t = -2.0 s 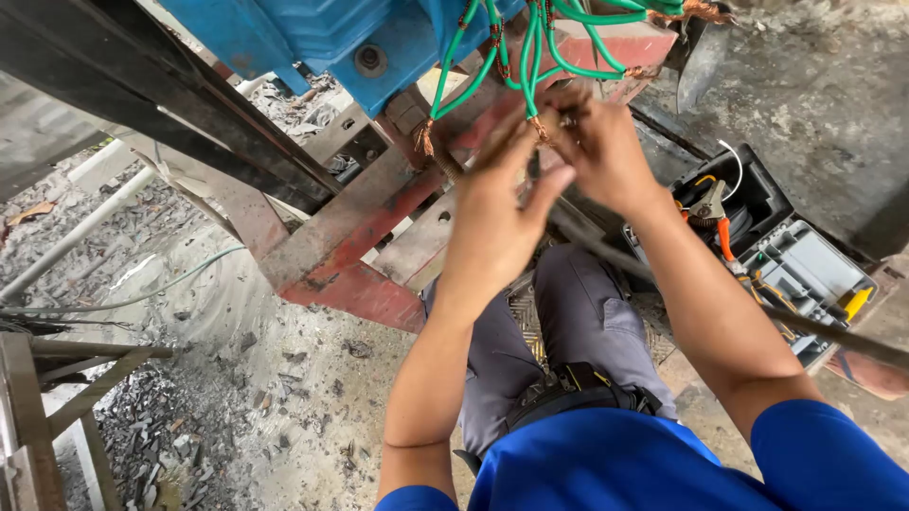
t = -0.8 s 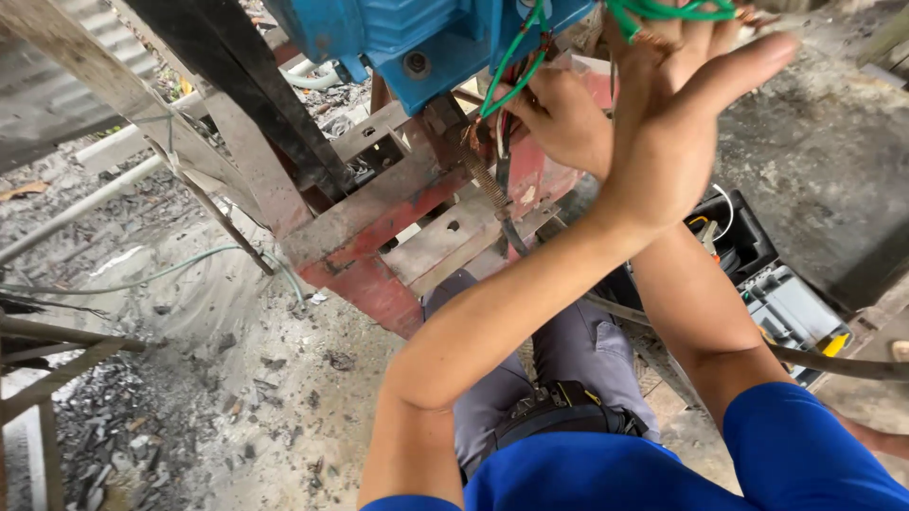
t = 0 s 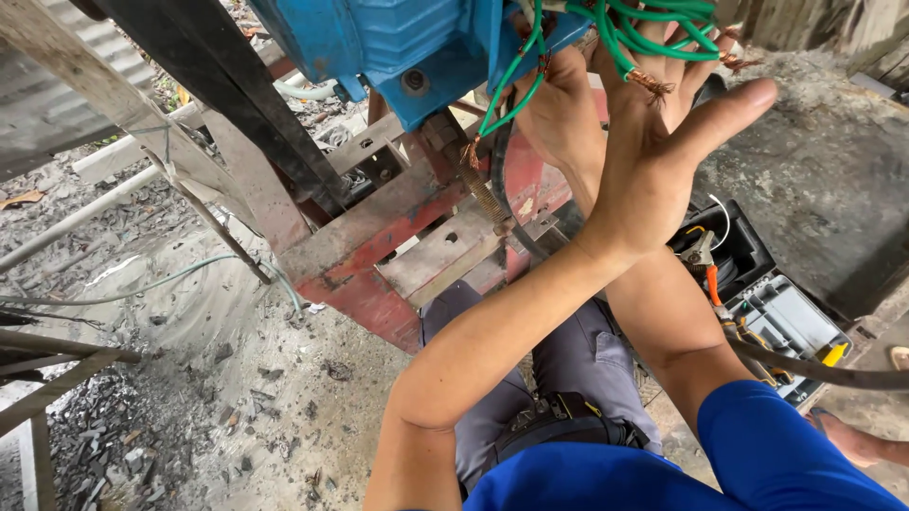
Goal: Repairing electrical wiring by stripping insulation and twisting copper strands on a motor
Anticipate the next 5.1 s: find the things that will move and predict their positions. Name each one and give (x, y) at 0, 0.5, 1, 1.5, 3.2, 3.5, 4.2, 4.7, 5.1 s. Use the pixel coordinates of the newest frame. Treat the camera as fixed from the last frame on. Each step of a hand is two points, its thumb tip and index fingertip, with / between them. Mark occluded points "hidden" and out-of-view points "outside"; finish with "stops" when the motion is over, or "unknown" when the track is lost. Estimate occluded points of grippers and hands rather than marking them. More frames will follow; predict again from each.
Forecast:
pair of green wires with copper ends: (508, 88) (508, 88) (508, 88) (508, 88) (508, 88) (508, 88) (508, 88) (530, 94) (545, 98)
bunch of green wires with twisted copper ends: (656, 31) (613, 11) (635, 40) (635, 40) (635, 40) (688, 89) (613, 40) (623, 27) (642, 46)
thick black power cable: (540, 253) (524, 259) (498, 242) (579, 289) (584, 258) (589, 259) (589, 253) (590, 271) (586, 273)
beige wire with stripped end: hidden hidden hidden hidden hidden hidden (620, 75) (633, 77) (645, 79)
left hand: (761, 95)/(708, 33) (712, 60)/(741, 67) (616, 150)/(604, 150) (486, 134)/(471, 92) (539, 161)/(554, 123) (637, 91)/(698, 64) outside (547, 47)/outside (515, 165)/(512, 133)
right hand: (512, 83)/(513, 82) (511, 90)/(521, 74) (579, 51)/(577, 54) (575, 57)/(606, 11) (630, 142)/(653, 122) (640, 139)/(648, 124) (632, 127)/(645, 102) (635, 130)/(652, 104) (645, 133)/(667, 105)

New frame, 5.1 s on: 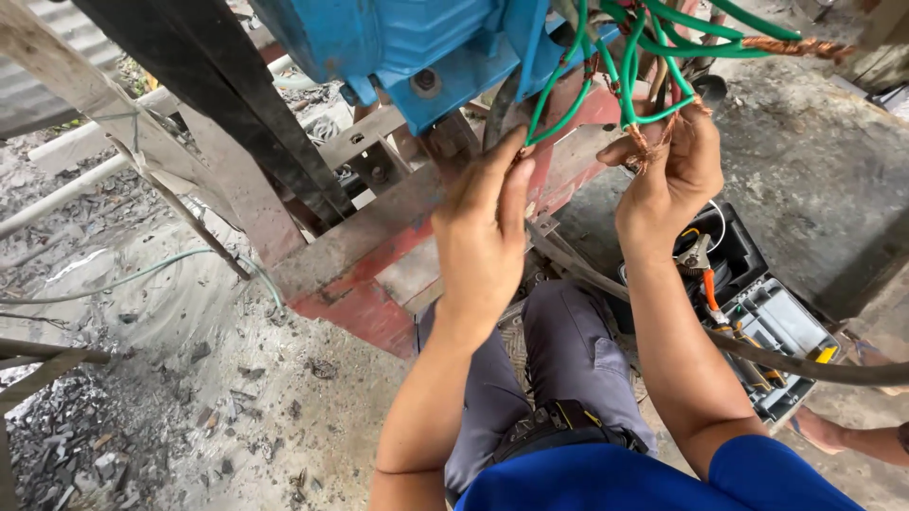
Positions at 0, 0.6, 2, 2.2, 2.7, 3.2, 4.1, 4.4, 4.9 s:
pair of green wires with copper ends: (558, 97) (549, 107) (536, 106) (536, 106) (540, 103) (551, 113) (568, 83) (563, 91) (568, 109)
thick black power cable: (596, 281) (593, 278) (584, 278) (587, 282) (558, 266) (593, 287) stops
beige wire with stripped end: (659, 78) (656, 85) hidden hidden hidden hidden (581, 65) (577, 77) (592, 105)
left hand: (525, 167)/(523, 133) (515, 166)/(507, 145) (604, 126)/(609, 111) (585, 124)/(586, 115) (529, 188)/(548, 168) (533, 139)/(543, 135) (526, 143)/(531, 140) (525, 142)/(534, 143) (573, 172)/(566, 174)
right hand: (657, 134)/(682, 106) (649, 127)/(665, 106) (582, 164)/(623, 109) (638, 156)/(651, 122) (569, 155)/(534, 175) (568, 104)/(555, 88) (583, 124)/(559, 100) (582, 126)/(561, 120) (597, 173)/(589, 168)

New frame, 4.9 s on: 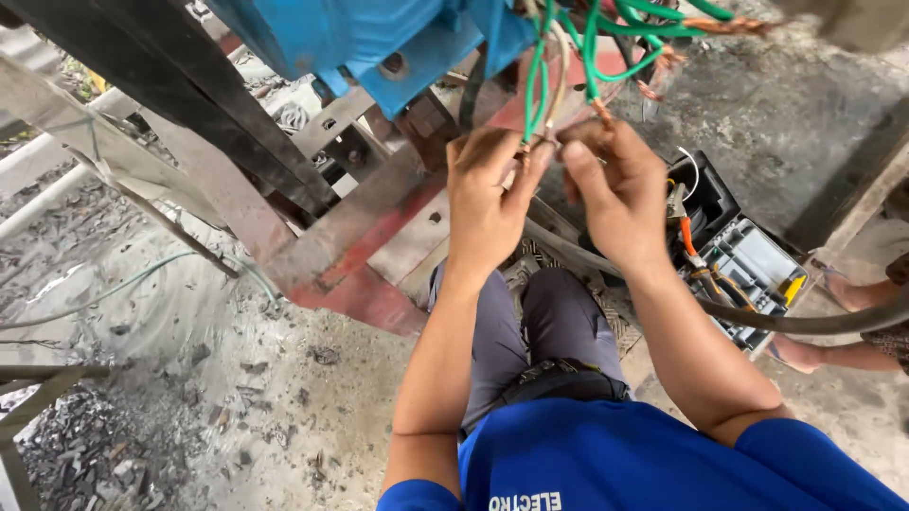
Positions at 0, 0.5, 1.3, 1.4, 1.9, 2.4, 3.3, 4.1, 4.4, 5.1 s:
pair of green wires with copper ends: (537, 88) (533, 98) (533, 98) (533, 98) (533, 98) (533, 98) (533, 98) (548, 72) (564, 62) (540, 77)
beige wire with stripped end: (561, 78) (535, 52) (561, 85) (561, 81) (561, 80) (565, 110) (561, 83) (570, 69) (579, 63) (562, 77)
left hand: (548, 148)/(542, 150) (552, 141)/(538, 158) (552, 177)/(545, 176) (564, 190)/(561, 185) (573, 130)/(578, 136) (566, 126)/(568, 141) (535, 130)/(569, 101) (554, 120)/(572, 127) (573, 99)/(599, 113) (535, 120)/(569, 121)
right hand: (572, 145)/(563, 140) (560, 116)/(545, 127) (569, 150)/(565, 171) (570, 149)/(566, 173) (576, 166)/(579, 195) (582, 146)/(565, 158) (554, 142)/(554, 170) (559, 153)/(559, 160) (562, 152)/(561, 148) (555, 173)/(554, 158)

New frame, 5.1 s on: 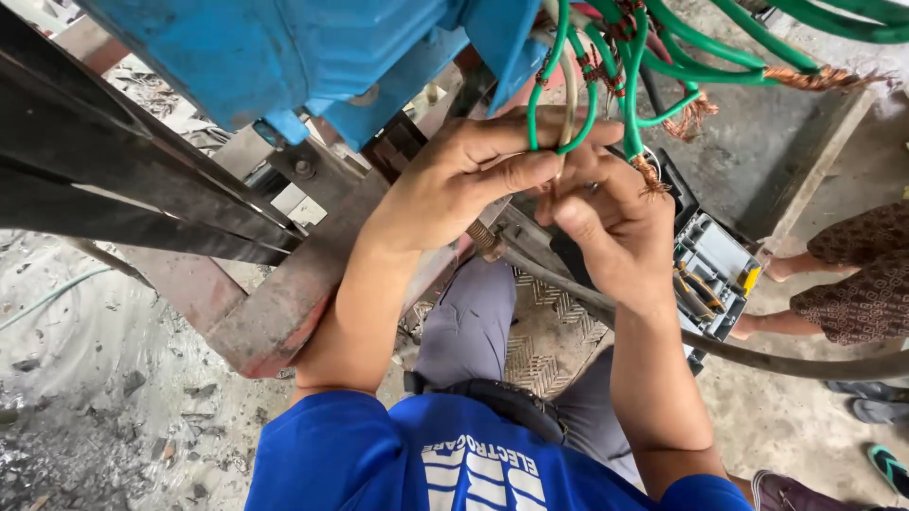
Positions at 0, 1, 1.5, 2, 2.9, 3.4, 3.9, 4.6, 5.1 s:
pair of green wires with copper ends: (561, 102) (572, 146) hidden hidden (593, 90) (587, 89) (583, 87) (587, 89) (598, 94)
beige wire with stripped end: (571, 92) (566, 146) hidden hidden (595, 89) (582, 90) (579, 89) (583, 90) (590, 96)
left hand: (552, 154)/(590, 152) (557, 176)/(591, 158) unknown
right hand: (556, 199)/(552, 179) (543, 207)/(569, 204) (641, 361)/(620, 353) (670, 295)/(693, 293) (574, 164)/(595, 188) (621, 176)/(542, 179) (557, 165)/(547, 198) (566, 175)/(542, 214) (597, 155)/(587, 205)

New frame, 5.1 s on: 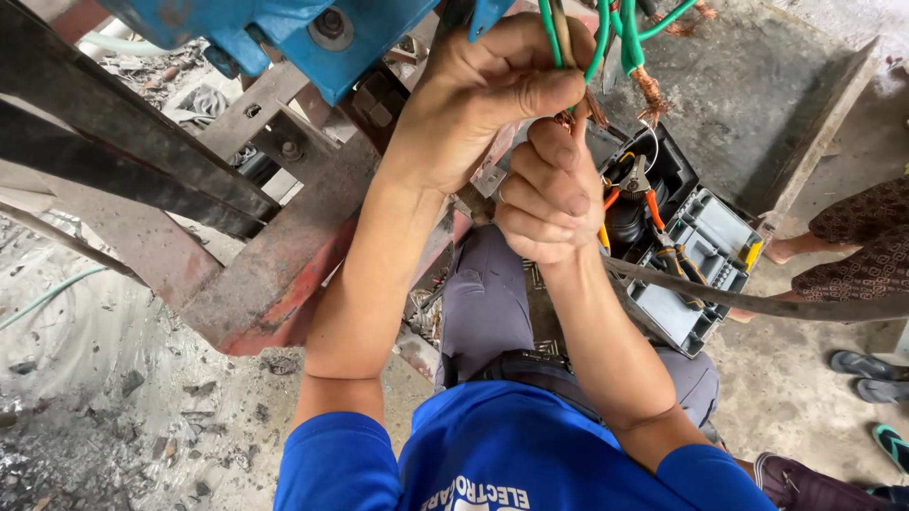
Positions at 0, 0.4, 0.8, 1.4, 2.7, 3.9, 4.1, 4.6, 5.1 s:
pair of green wires with copper ends: (574, 43) (570, 43) (575, 44) (541, 77) (555, 72) (559, 76) (560, 71) (543, 80) (552, 74)
beige wire with stripped end: (564, 40) (557, 39) (565, 46) (583, 38) (586, 39) (586, 39) (586, 39) (586, 39) hidden
left hand: (574, 88)/(591, 55) (578, 82)/(583, 60) (574, 86)/(590, 53) (505, 125)/(514, 115) (531, 182)/(539, 215) (552, 181)/(528, 158) (570, 159)/(531, 141) (524, 150)/(522, 184) (550, 101)/(557, 96)
right hand: (577, 114)/(568, 164) (551, 133)/(538, 137) (576, 103)/(598, 100) (583, 100)/(578, 94) (573, 83)/(565, 87) (547, 118)/(534, 97) (536, 121)/(530, 92) (547, 113)/(541, 93) (532, 147)/(508, 157)

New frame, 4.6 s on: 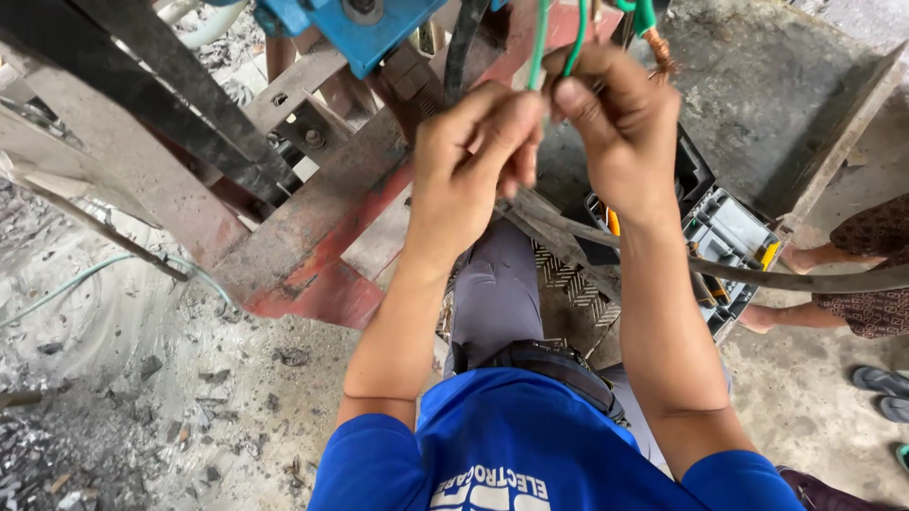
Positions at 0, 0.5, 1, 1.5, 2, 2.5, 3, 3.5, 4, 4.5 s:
left hand: (536, 106)/(534, 143) (563, 62)/(570, 60) (562, 67)/(554, 82) (569, 83)/(562, 78) (569, 77)/(562, 82) (558, 76)/(541, 78) (573, 76)/(569, 80) (572, 77)/(571, 88) (580, 99)/(542, 110) (576, 104)/(560, 107)
right hand: (561, 82)/(555, 64) (544, 113)/(521, 123) (572, 123)/(551, 151) (567, 129)/(553, 149) (563, 106)/(570, 116) (560, 143)/(571, 150) (564, 124)/(576, 119) (585, 138)/(563, 148) (563, 129)/(563, 120) (560, 129)/(560, 120)

